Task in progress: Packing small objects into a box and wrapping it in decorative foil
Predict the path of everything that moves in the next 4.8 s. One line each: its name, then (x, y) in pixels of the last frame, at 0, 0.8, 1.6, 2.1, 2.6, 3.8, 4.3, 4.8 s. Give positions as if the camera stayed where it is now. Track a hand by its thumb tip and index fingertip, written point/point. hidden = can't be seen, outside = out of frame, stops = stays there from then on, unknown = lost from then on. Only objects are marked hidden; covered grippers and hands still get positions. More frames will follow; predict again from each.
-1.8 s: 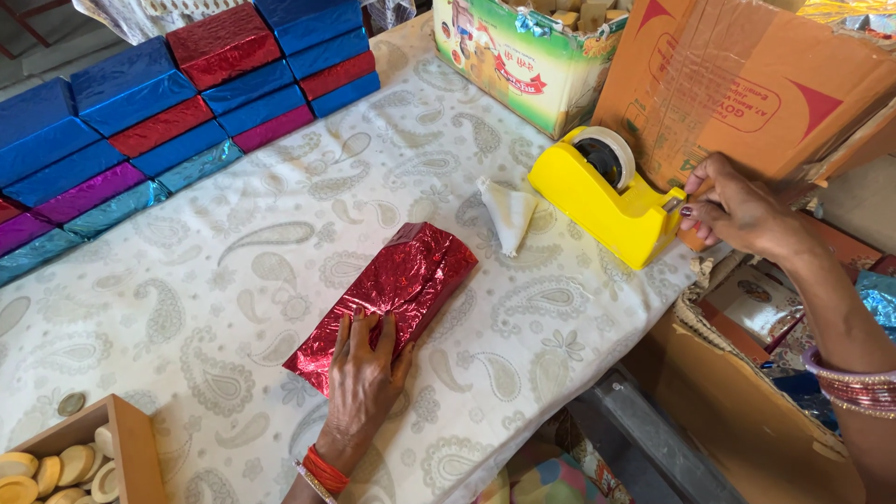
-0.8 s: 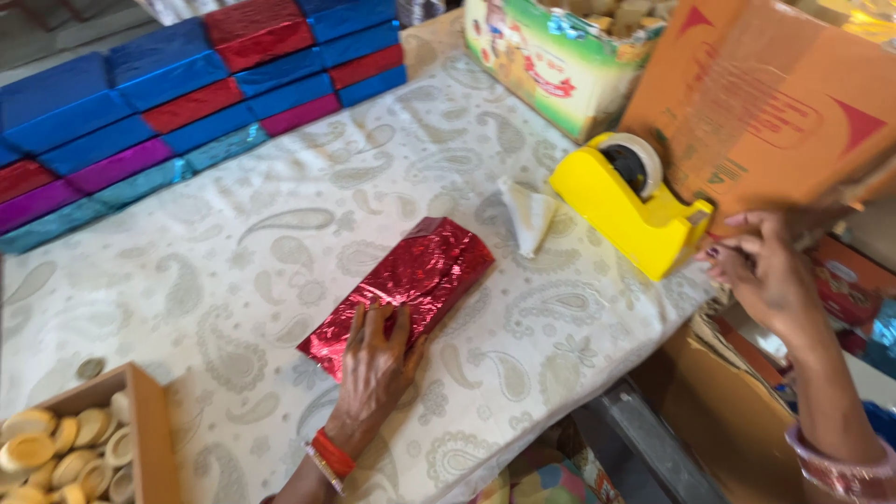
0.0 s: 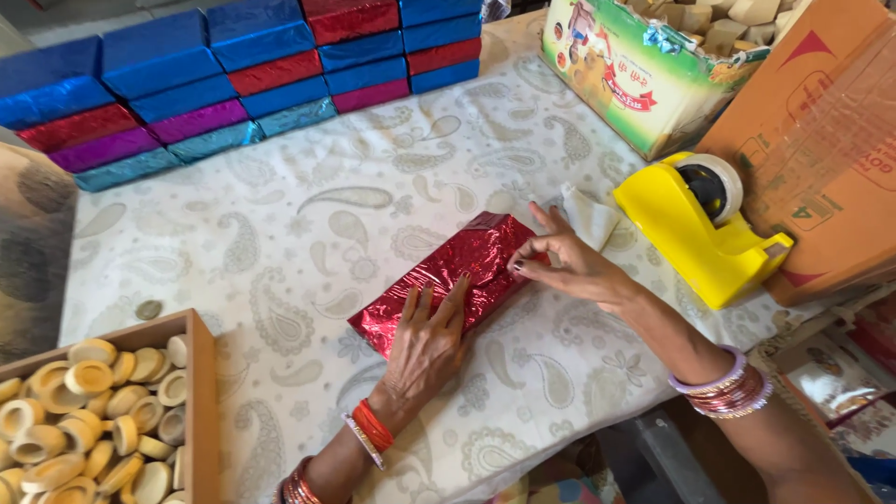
left hand: (461, 333)/(457, 294) (455, 323)/(453, 306) (475, 324)/(473, 314) (477, 325)/(478, 314) (475, 325)/(475, 316) (478, 324)/(482, 314) (472, 333)/(473, 321) (465, 357)/(435, 312)
right hand: (523, 274)/(517, 267) (515, 275)/(513, 271) (511, 277)/(507, 271) (507, 277)/(502, 269) (508, 280)/(501, 268) (510, 308)/(469, 274) (511, 323)/(459, 277) (503, 322)/(460, 280)

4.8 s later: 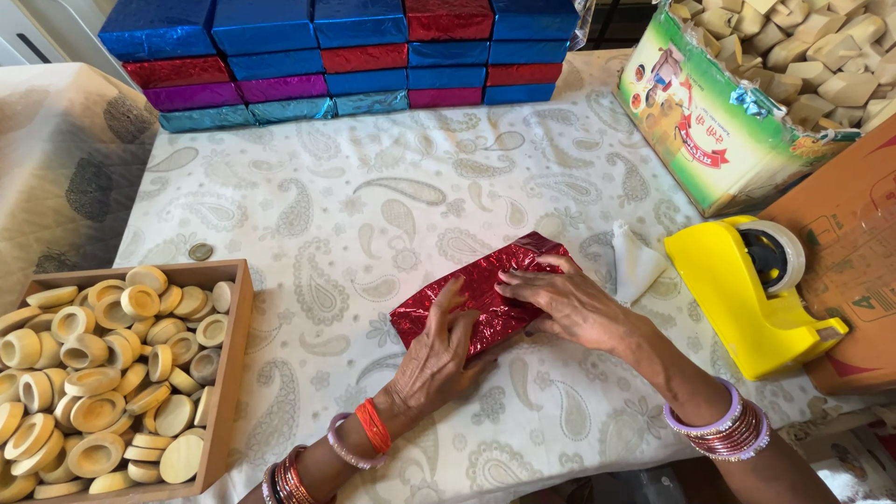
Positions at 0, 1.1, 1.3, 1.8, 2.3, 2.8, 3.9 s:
box wrapped in red foil: (483, 295) (486, 302) (493, 302) (501, 299) stops
left hand: (491, 363)/(472, 312) (466, 379)/(460, 342) (470, 370)/(464, 340) (472, 364)/(467, 335) stops
right hand: (534, 338)/(501, 287) (533, 336)/(505, 290) (573, 334)/(556, 265) (865, 321)/(853, 308) (847, 322)/(826, 312) (832, 319)/(830, 316) (850, 344)/(874, 324)

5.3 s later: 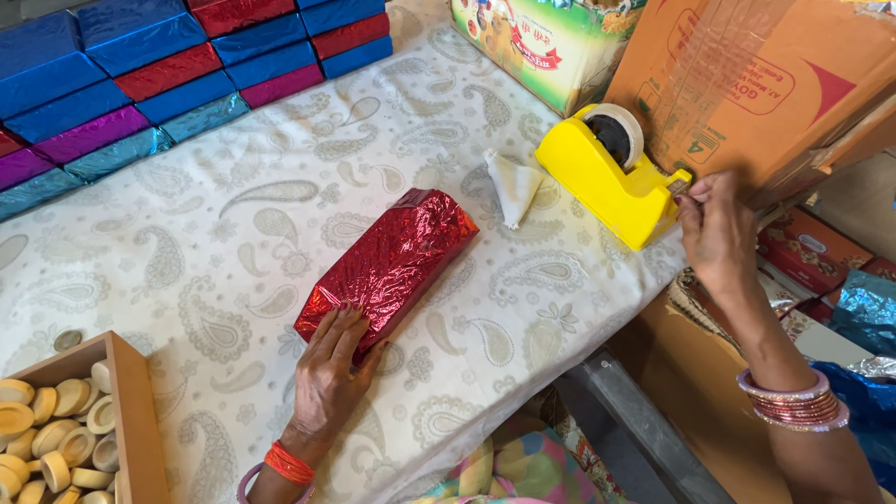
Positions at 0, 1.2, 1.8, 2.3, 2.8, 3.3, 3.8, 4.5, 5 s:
box wrapped in red foil: (388, 272) (370, 280) (379, 274) (378, 274) (372, 277) (371, 282) (366, 271) (364, 279) (375, 291)
left hand: (378, 344)/(363, 319) (375, 359)/(358, 333) (380, 355)/(361, 331) (379, 356)/(361, 331) (379, 355)/(362, 330) (379, 356)/(362, 332) (396, 350)/(377, 330) (298, 317)/(310, 271) (316, 330)/(318, 280)
right hand: (686, 199)/(702, 189) (390, 313)/(388, 306) (382, 303)/(382, 295) (377, 302)/(374, 290) (366, 304)/(351, 236) (379, 262)/(369, 219) (425, 293)/(421, 279) (425, 276)/(382, 228) (415, 267)/(387, 235)

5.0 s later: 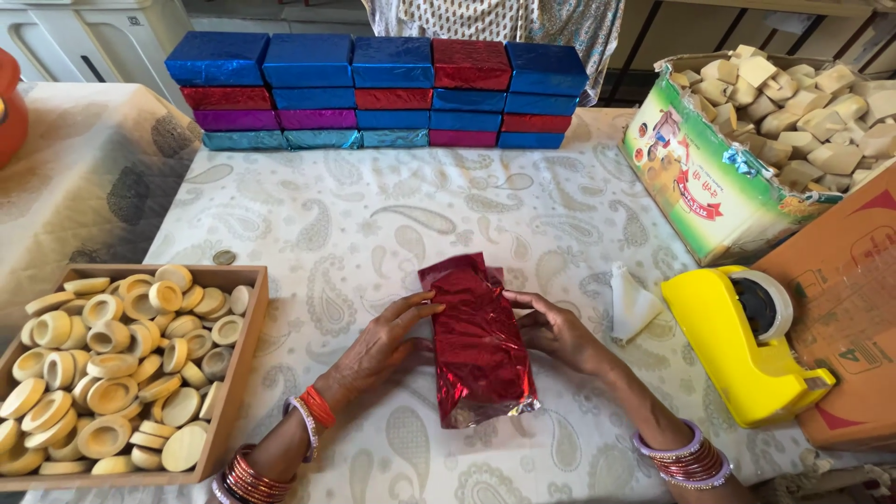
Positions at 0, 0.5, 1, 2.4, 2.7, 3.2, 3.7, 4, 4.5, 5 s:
box wrapped in red foil: (476, 337) (487, 312) (477, 306) (472, 310) (464, 309) (472, 304) (475, 294) (476, 299) (476, 294) (469, 299)
left hand: (414, 346)/(440, 305) (437, 347)/(437, 319) (435, 340)/(422, 289) (468, 356)/(428, 295) (468, 349)/(427, 292) (466, 340)/(445, 296) (456, 320)/(468, 282) (461, 317)/(469, 287) (456, 317)/(470, 290) (459, 313)/(464, 281)
right hand: (518, 334)/(504, 294) (529, 333)/(528, 334) (515, 335)/(504, 324) (512, 355)/(531, 293) (507, 345)/(508, 288) (502, 334)/(515, 288) (502, 314)/(497, 293) (513, 321)/(503, 305) (535, 266)/(528, 257) (515, 323)/(516, 304)

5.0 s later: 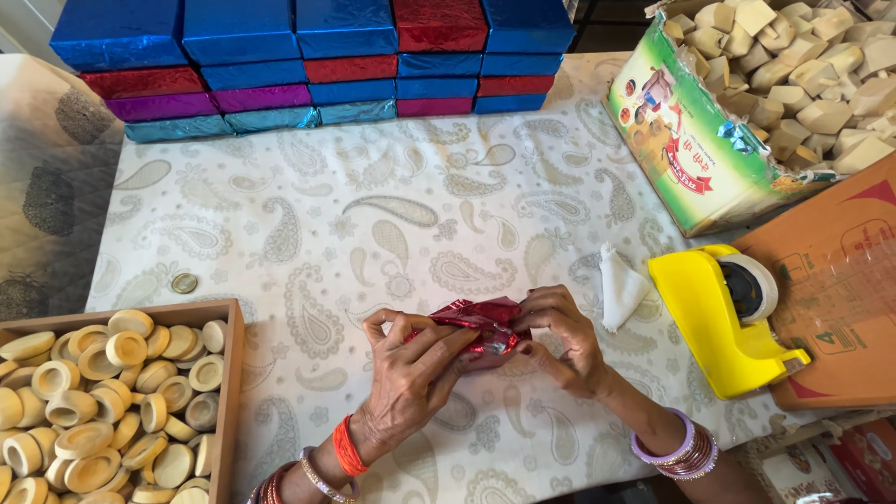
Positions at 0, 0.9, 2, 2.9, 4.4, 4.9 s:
left hand: (466, 357)/(471, 328) (460, 352)/(471, 330) (477, 368)/(436, 318) (461, 365)/(464, 338) (458, 359)/(458, 335) (453, 342)/(452, 340)
right hand: (520, 350)/(521, 329) (542, 343)/(538, 306) (519, 356)/(507, 340) (525, 355)/(517, 346) (516, 354)/(528, 324) (505, 346)/(497, 318)

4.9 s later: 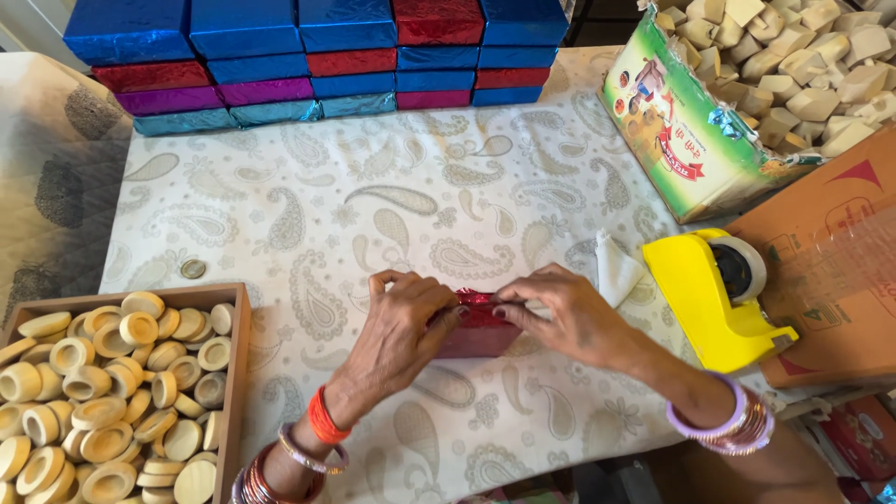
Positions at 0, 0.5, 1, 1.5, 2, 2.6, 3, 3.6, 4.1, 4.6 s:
box wrapped in red foil: (476, 325) (472, 336) (470, 336) (473, 333) (472, 334) (472, 339) (485, 347) (484, 360) (470, 384) (470, 300)
left hand: (454, 314)/(453, 313) (457, 309)/(448, 306) (461, 308)/(450, 312) (461, 308)/(454, 306) (456, 307)/(451, 304) (462, 320)/(453, 317) (466, 345)/(454, 342) (463, 360)/(456, 343) (435, 405)/(417, 366) (445, 337)/(434, 317)
right hand: (504, 320)/(497, 293) (503, 317)/(496, 303) (506, 316)/(506, 305) (501, 314)/(503, 300) (499, 316)/(498, 299) (501, 326)/(496, 314) (515, 324)/(497, 298) (493, 362)/(488, 359) (499, 445)/(499, 438) (490, 360)/(489, 354)

